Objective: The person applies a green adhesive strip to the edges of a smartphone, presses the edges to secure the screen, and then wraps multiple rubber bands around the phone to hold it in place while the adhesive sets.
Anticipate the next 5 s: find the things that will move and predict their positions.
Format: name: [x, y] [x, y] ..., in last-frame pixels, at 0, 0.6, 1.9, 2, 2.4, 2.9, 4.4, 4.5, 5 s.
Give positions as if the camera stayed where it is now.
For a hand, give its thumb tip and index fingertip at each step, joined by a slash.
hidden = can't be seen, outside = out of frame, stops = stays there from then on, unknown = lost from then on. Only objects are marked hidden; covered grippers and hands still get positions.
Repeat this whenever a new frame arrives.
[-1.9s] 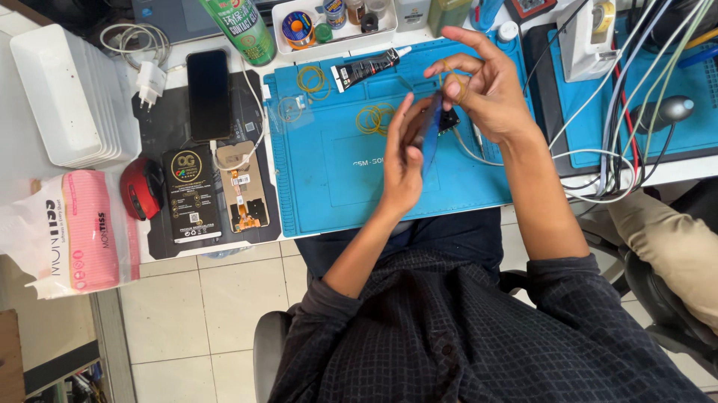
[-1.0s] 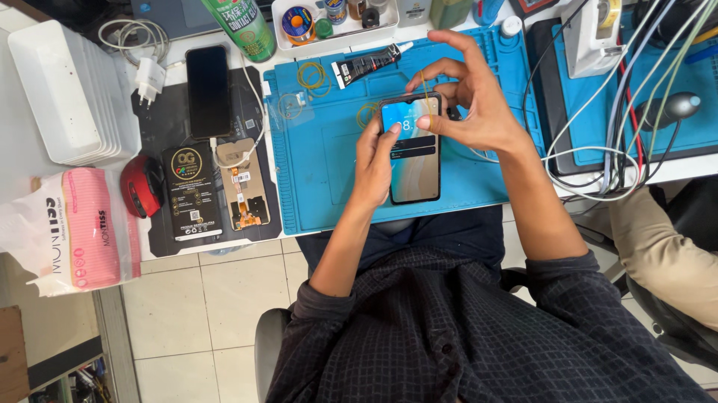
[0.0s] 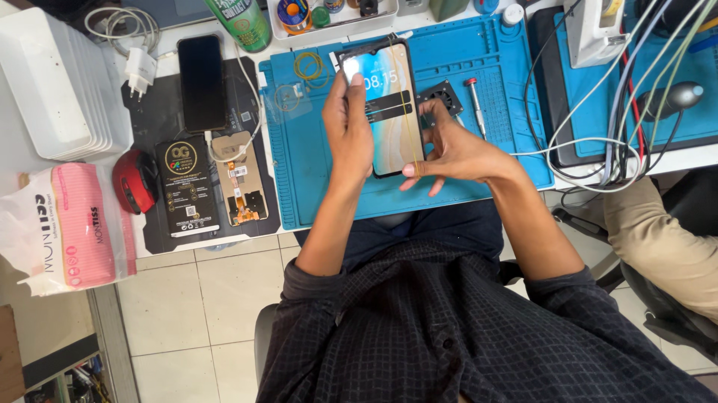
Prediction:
smartphone: [384, 109] [356, 100] [376, 114] [377, 114] [354, 102] [329, 98] [401, 129] [400, 132] [408, 143]
small black UV lamp with fan: [441, 102] [441, 102] [469, 34] [470, 34] [464, 37] [470, 37] stops
yellow rubber band: [405, 118] [370, 94] [390, 111] [391, 111] [366, 97] [339, 90] [387, 114] [385, 120] [392, 140]
yellow rubber band: hidden hidden hidden hidden hidden hidden [433, 117] [431, 123] [433, 132]
left hand: [356, 79]/[371, 62] [318, 74]/[332, 62] [334, 82]/[390, 80] [334, 82]/[391, 81] [303, 80]/[360, 62] [282, 94]/[323, 64] [428, 147]/[379, 102] [430, 149]/[376, 109] [436, 151]/[366, 109]
right hand: [407, 168]/[413, 117] [450, 118]/[488, 86] [466, 60]/[471, 5] [468, 62]/[471, 11] [473, 67]/[470, 11] [386, 117]/[386, 110] [415, 133]/[448, 63] [417, 132]/[441, 79] [420, 148]/[443, 84]

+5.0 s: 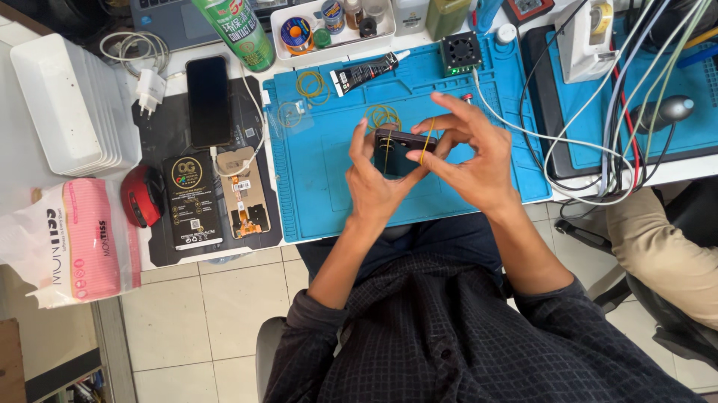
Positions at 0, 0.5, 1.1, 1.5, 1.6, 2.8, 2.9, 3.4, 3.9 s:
smartphone: [404, 152] [406, 156] [407, 152] [410, 146] [412, 143] [370, 138] [355, 136] [371, 132] [372, 136]
yellow rubber band: [388, 150] [390, 147] [393, 142] [392, 140] [394, 138] [368, 134] [351, 139] [359, 136] [361, 139]
yellow rubber band: [427, 141] [429, 139] [422, 157] [418, 151] [420, 149] [375, 132] [359, 128] [384, 128] [386, 133]
left hand: [431, 160]/[362, 121] [432, 186]/[406, 129] [428, 192]/[423, 140] [443, 145]/[422, 123] [441, 148]/[423, 122] [339, 120]/[315, 97] [311, 119]/[307, 94] [325, 104]/[359, 70] [327, 104]/[375, 73]
right hand: [415, 157]/[435, 96] [415, 165]/[456, 71] [409, 171]/[453, 80] [411, 157]/[457, 96] [412, 157]/[461, 98] [421, 185]/[468, 178] [419, 195]/[463, 189] [394, 194]/[421, 163] [401, 201]/[421, 163]

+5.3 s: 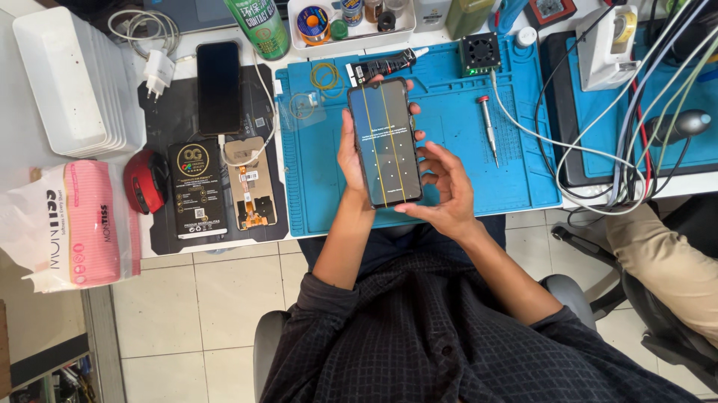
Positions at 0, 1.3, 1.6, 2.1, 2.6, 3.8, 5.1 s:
smartphone: [385, 142] [385, 143] [387, 143] [366, 141] [378, 143] [406, 156] [398, 148]
yellow rubber band: [374, 144] [372, 146] [373, 146] [351, 146] [362, 146] [390, 157] [384, 153]
yellow rubber band: [393, 142] [386, 143] [388, 143] [366, 142] [379, 143] [408, 156] [400, 148]
yellow rubber band: hidden hidden hidden hidden [412, 96] [428, 104] [416, 142]
left hand: [341, 110]/[380, 77] [340, 112]/[363, 82] [343, 113]/[361, 87] [318, 115]/[335, 82] [331, 111]/[388, 90] [365, 121]/[401, 92] [350, 122]/[392, 87]
right hand: [397, 211]/[428, 144] [387, 214]/[429, 142] [384, 219]/[429, 139] [409, 128]/[400, 115] [414, 96]/[408, 86] [421, 118]/[448, 39] [422, 184]/[430, 156]

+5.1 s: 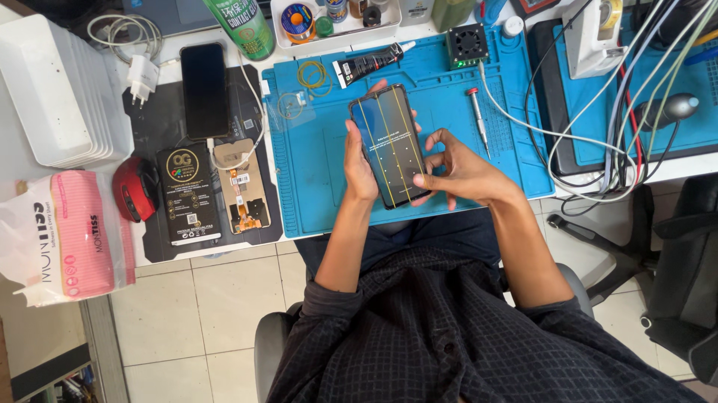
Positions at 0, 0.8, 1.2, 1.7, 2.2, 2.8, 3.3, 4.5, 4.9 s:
smartphone: [390, 146] [373, 136] [365, 131] [360, 134] [361, 139] [357, 136] [350, 138] [407, 142] [404, 145]
yellow rubber band: [376, 151] [360, 144] [351, 141] [347, 143] [347, 148] [344, 147] [338, 146] [392, 138] [396, 145]
yellow rubber band: [392, 146] [374, 136] [366, 131] [362, 135] [362, 141] [358, 137] [351, 138] [407, 143] [410, 144]
yellow rubber band: [408, 139] [388, 128] [380, 123] [374, 126] [375, 132] [371, 128] [365, 131] [419, 149] [419, 146]
yellow rubber band: hidden hidden hidden hidden hidden hidden [392, 122] [445, 95] [431, 124]
left hand: [340, 121]/[381, 85] [320, 125]/[356, 85] [312, 125]/[336, 85] [298, 131]/[360, 95] [298, 128]/[366, 104] [289, 134]/[351, 88] [305, 119]/[359, 88] [409, 143]/[397, 102] [415, 164]/[398, 101]
right hand: [416, 181]/[423, 152] [429, 163]/[452, 140] [419, 174]/[426, 151] [412, 179]/[422, 149] [412, 184]/[416, 152] [417, 180]/[416, 136] [399, 123]/[396, 118] [438, 109]/[437, 23] [429, 136]/[415, 79]

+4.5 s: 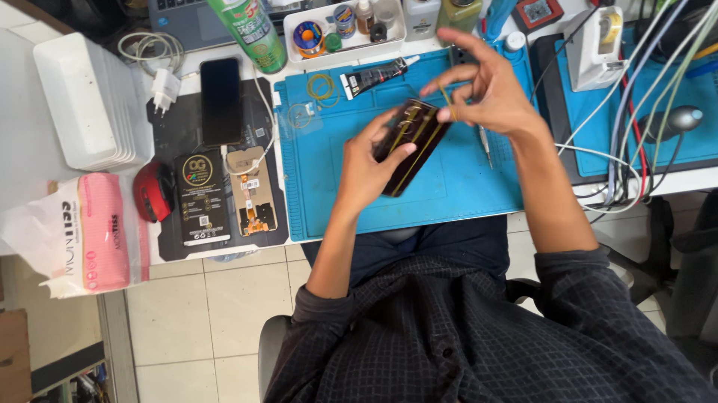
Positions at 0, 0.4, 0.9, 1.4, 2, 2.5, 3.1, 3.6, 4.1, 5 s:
smartphone: [411, 147] [407, 148] [403, 165] [408, 156] [420, 145] [423, 146] [427, 143] [421, 144] [412, 127] [421, 123]
yellow rubber band: [396, 143] [400, 149] [405, 156] [410, 164] hidden hidden [445, 154] [425, 157] [422, 138] [400, 98]
yellow rubber band: [411, 148] [414, 148] [418, 148] [422, 149] hidden hidden [437, 141] [427, 139] [418, 124] [419, 123]
yellow rubber band: [422, 153] [422, 150] [423, 144] [423, 139] hidden hidden [420, 131] [428, 131] [414, 108] [440, 123]
yellow rubber band: [447, 101] [432, 127] [462, 138] [438, 144] [444, 117] [445, 115] [449, 118] [443, 130] [434, 128] [443, 96]
left hand: [412, 148]/[400, 109] [417, 166]/[401, 106] [403, 158]/[397, 142] [419, 163]/[425, 120] [424, 180]/[416, 109] [423, 176]/[415, 109] [440, 169]/[420, 115] [432, 143]/[433, 107] [414, 119]/[412, 92] [407, 114]/[392, 94]
right hand: [439, 115]/[438, 34] [431, 140]/[416, 85] [455, 183]/[451, 59] [438, 172]/[420, 79] [432, 125]/[419, 88] [433, 122]/[419, 86] [437, 125]/[422, 76] [437, 152]/[429, 58] [449, 161]/[458, 51] [509, 89]/[564, 16]

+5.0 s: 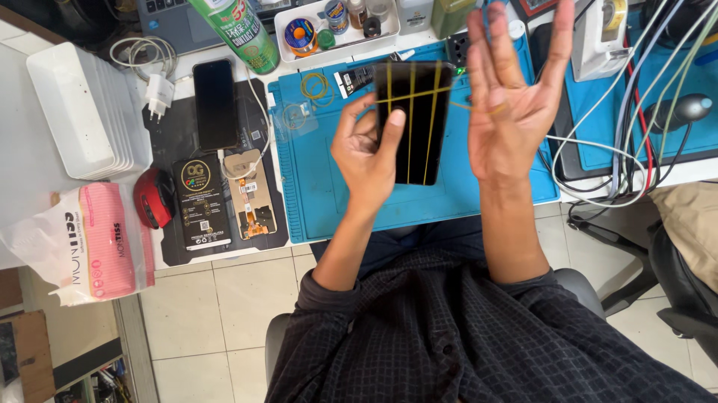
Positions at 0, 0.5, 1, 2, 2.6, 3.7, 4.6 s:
smartphone: [412, 123] [411, 139] [406, 146] [379, 172] [383, 165] stops
yellow rubber band: [389, 98] [402, 128] [414, 158] [382, 186] [388, 180] stops
yellow rubber band: [411, 123] [418, 142] [411, 146] [379, 171] [385, 165] stops
yellow rubber band: [432, 123] [418, 128] [411, 130] hidden [387, 146] hidden [381, 147]
yellow rubber band: [432, 96] [426, 129] [423, 135] [406, 166] [411, 152] [411, 157] [408, 149]
left hand: [397, 115]/[381, 93] [414, 140]/[413, 108] [410, 146]/[415, 105] [386, 159]/[380, 135] [393, 154]/[385, 131] [389, 158]/[382, 134] [396, 155]/[386, 129]
right hand: [497, 90]/[558, 8] [435, 103]/[437, 98] [444, 101]/[435, 97] [420, 193]/[389, 132] [436, 177]/[407, 114] [430, 189]/[396, 123] [424, 125]/[414, 98]

